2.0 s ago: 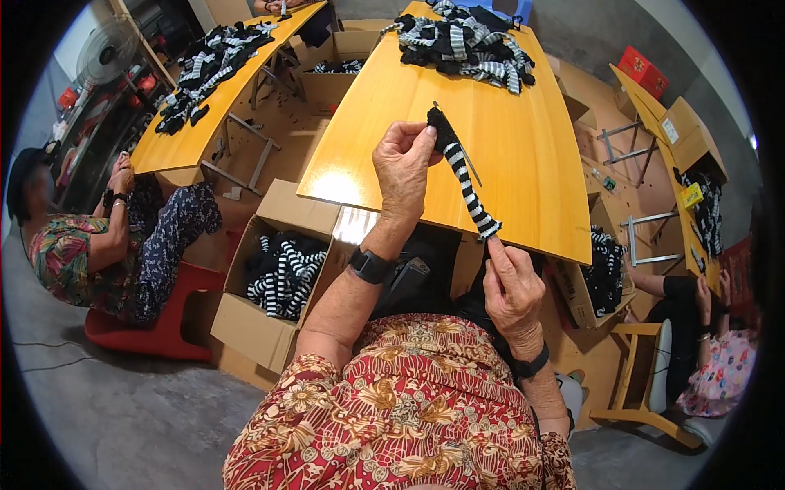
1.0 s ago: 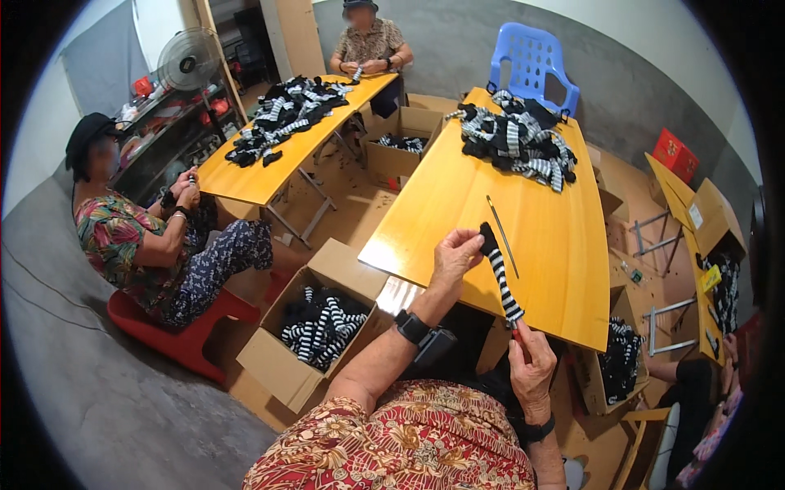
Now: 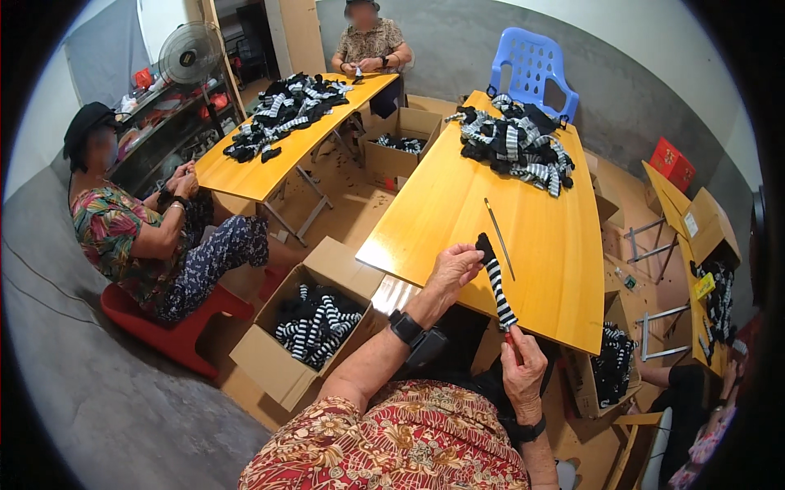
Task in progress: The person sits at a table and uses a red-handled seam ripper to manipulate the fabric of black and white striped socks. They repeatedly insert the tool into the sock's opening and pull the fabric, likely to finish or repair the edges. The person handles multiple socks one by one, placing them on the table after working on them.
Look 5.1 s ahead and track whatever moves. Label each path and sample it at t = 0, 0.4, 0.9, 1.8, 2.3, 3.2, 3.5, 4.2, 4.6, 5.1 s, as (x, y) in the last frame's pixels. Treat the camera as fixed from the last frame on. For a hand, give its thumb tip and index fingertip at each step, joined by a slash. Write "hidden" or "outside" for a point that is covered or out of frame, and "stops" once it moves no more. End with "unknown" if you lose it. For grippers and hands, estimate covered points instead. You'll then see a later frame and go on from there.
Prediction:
black and white striped sock: (495, 279) (499, 281) (498, 285) (499, 280) (508, 279) (518, 273) (518, 276) (511, 274) (509, 289) (498, 286)
red-handled metal tool: (509, 336) (510, 337) (510, 339) (510, 337) (516, 339) hidden hidden hidden (529, 348) (527, 347)
left hand: (479, 252)/(475, 248) (485, 257)/(480, 254) (483, 261)/(477, 258) (485, 252)/(483, 249) (492, 253)/(489, 248) (503, 244)/(499, 252) (503, 249)/(499, 259) (493, 243)/(491, 255) (496, 246)/(500, 225) (478, 241)/(476, 233)
right hand: (509, 347)/(513, 326) (512, 344)/(516, 328) (509, 347)/(515, 329) (510, 346)/(515, 329) (519, 349)/(524, 329) (522, 347)/(528, 329) (520, 347)/(527, 326) (512, 354)/(519, 329) (528, 357)/(534, 335) (528, 360)/(529, 337)

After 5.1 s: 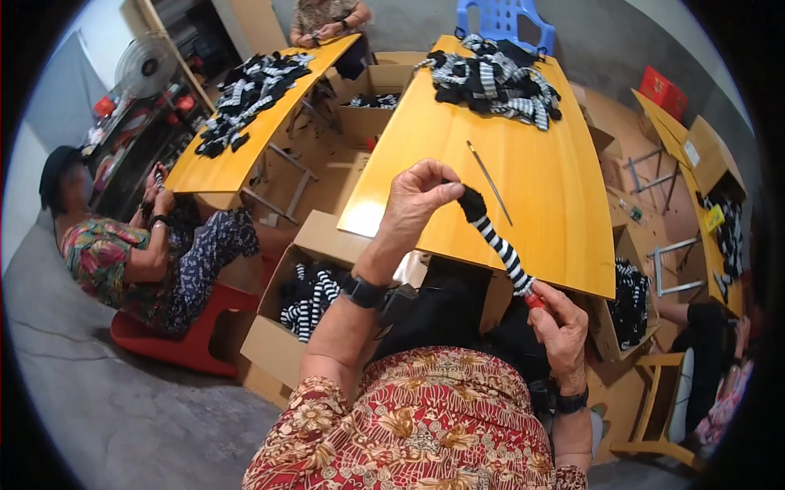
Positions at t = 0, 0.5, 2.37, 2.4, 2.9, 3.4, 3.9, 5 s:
black and white striped sock: (491, 235) (486, 219) (494, 217) (493, 218) (478, 233) (479, 245) (487, 247) (499, 237)
red-handled metal tool: (534, 300) (526, 299) hidden hidden (519, 303) (518, 324) (521, 316) hidden
left hand: (459, 188)/(455, 180) (459, 186)/(469, 173) (471, 201)/(473, 201) (470, 204)/(472, 204) (461, 209)/(474, 181) (456, 217)/(467, 188) (468, 215)/(474, 198) (493, 217)/(495, 200)
right hand: (537, 314)/(535, 288) (529, 312)/(529, 285) (530, 298)/(535, 275) (528, 299)/(533, 275) (523, 310)/(525, 289) (533, 314)/(513, 305) (527, 324)/(518, 296) (522, 321)/(527, 293)

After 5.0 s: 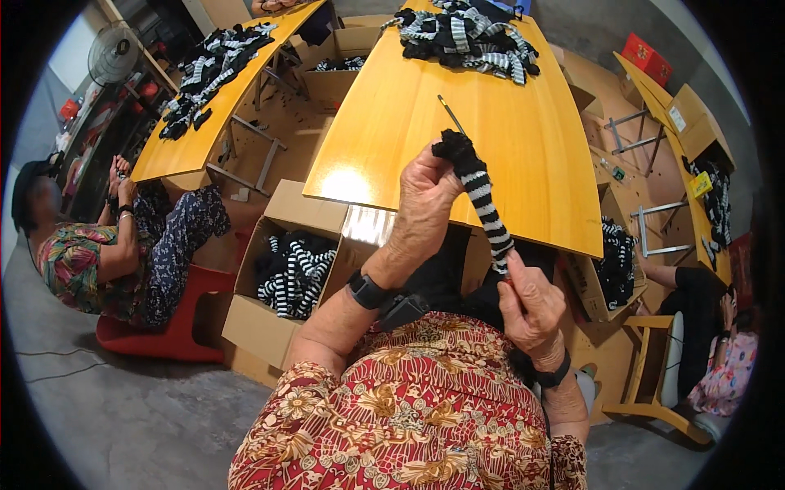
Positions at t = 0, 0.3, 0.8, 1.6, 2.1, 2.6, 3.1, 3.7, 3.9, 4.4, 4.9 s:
black and white striped sock: (477, 190) (483, 187) (477, 204) (473, 206) (480, 200) (483, 190) (467, 198) (475, 197) (477, 195) (489, 188) (480, 184)
red-handled metal tool: hidden hidden hidden (520, 297) (526, 291) (522, 276) (519, 286) (527, 275) (526, 276) (521, 272) (512, 268)
left hand: (470, 168)/(471, 150) (443, 176)/(433, 106) (438, 180)/(451, 156) (443, 166)/(449, 140) (437, 158)/(446, 143) (445, 165)/(433, 131) (429, 139)/(442, 132) (444, 154)/(436, 117) (441, 152)/(424, 107) (455, 160)/(437, 119) (444, 154)/(451, 138)
right hand: (508, 282)/(512, 251) (524, 279)/(527, 252) (529, 296)/(530, 265) (523, 312)/(518, 276) (532, 304)/(525, 267) (529, 287)/(520, 254) (528, 298)/(518, 265) (537, 285)/(525, 259) (537, 282)/(524, 257) (525, 283)/(523, 253) (513, 276)/(514, 246)

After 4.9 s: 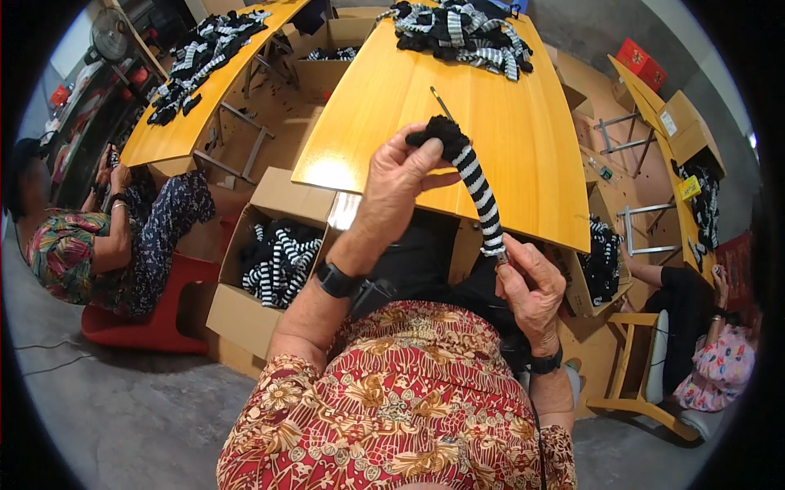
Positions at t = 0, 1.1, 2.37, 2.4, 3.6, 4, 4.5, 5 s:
black and white striped sock: (472, 175) (478, 168) (472, 176) (473, 173) (458, 184) (467, 172) (460, 170) (473, 180)
left hand: (438, 144)/(445, 129) (431, 124)/(439, 123) (448, 159)/(453, 155) (445, 156)/(451, 149) (426, 138)/(409, 91) (433, 133)/(410, 87) (424, 141)/(434, 121) (439, 148)/(446, 141)
right hand: (502, 268)/(504, 238) (504, 272)/(507, 241) (503, 267)/(504, 238) (505, 266)/(506, 237) (518, 274)/(504, 249) (505, 272)/(502, 243) (500, 261)/(498, 230) (502, 276)/(505, 245)

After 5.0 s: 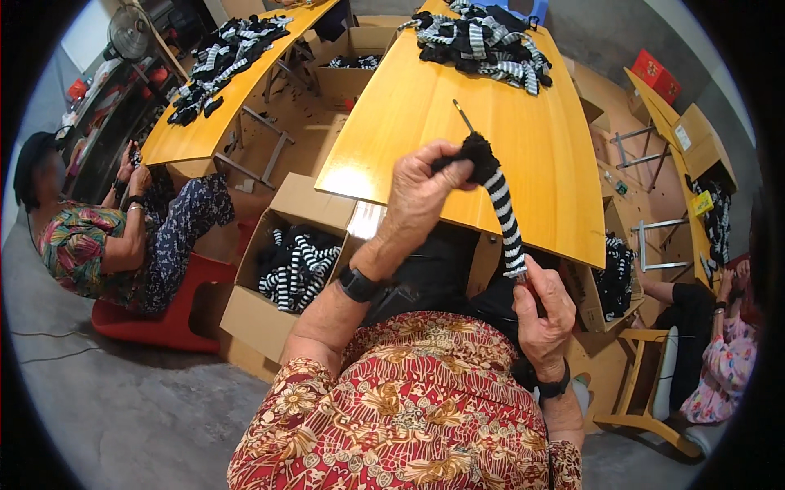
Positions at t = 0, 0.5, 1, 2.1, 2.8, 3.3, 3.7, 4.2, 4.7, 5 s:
black and white striped sock: (498, 194) (489, 205) (490, 185) (503, 196) (497, 200) (492, 197) (497, 198) (500, 202) (486, 205) (483, 217)
left hand: (467, 161)/(473, 154) (462, 165)/(475, 145) (462, 157)/(467, 130) (481, 172)/(480, 153) (474, 167)/(480, 170) (472, 162)/(476, 166) (474, 168)/(474, 170) (479, 171)/(486, 174) (438, 150)/(453, 145) (467, 162)/(473, 160)
right hand: (522, 289)/(527, 259) (524, 283)/(523, 255) (524, 299)/(526, 267) (525, 285)/(529, 260) (523, 280)/(526, 256) (512, 285)/(518, 251) (521, 278)/(525, 249) (522, 275)/(528, 249) (524, 292)/(528, 263) (523, 303)/(522, 275)

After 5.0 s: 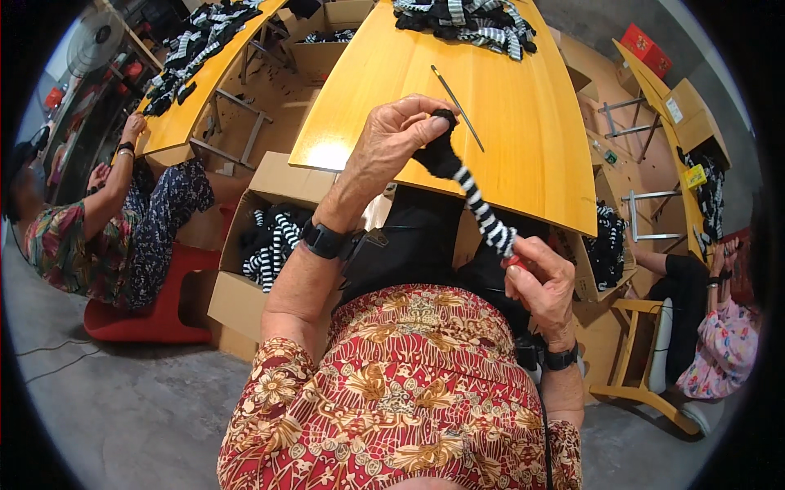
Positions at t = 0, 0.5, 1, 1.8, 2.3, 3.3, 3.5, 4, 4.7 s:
black and white striped sock: (464, 181) (479, 161) (489, 154) (430, 146) (405, 156) (428, 169) (422, 185) (448, 166) (271, 197)
red-handled metal tool: (512, 260) (513, 254) (519, 244) (502, 246) (482, 148) (472, 139) stops
left hand: (444, 123)/(451, 122) (443, 120)/(445, 114) (431, 123)/(436, 118) (412, 89)/(441, 89) (396, 111)/(416, 112) (423, 123)/(445, 129) (426, 130)/(448, 146) (463, 159)/(475, 172) (272, 195)/(281, 197)
right hand: (511, 272)/(509, 242) (514, 261)/(519, 236) (516, 255)/(524, 231) (516, 274)/(512, 244) (498, 179)/(498, 161) (532, 342)/(371, 359) (475, 173)/(441, 146) (454, 118)/(455, 123) (478, 172)/(493, 162)

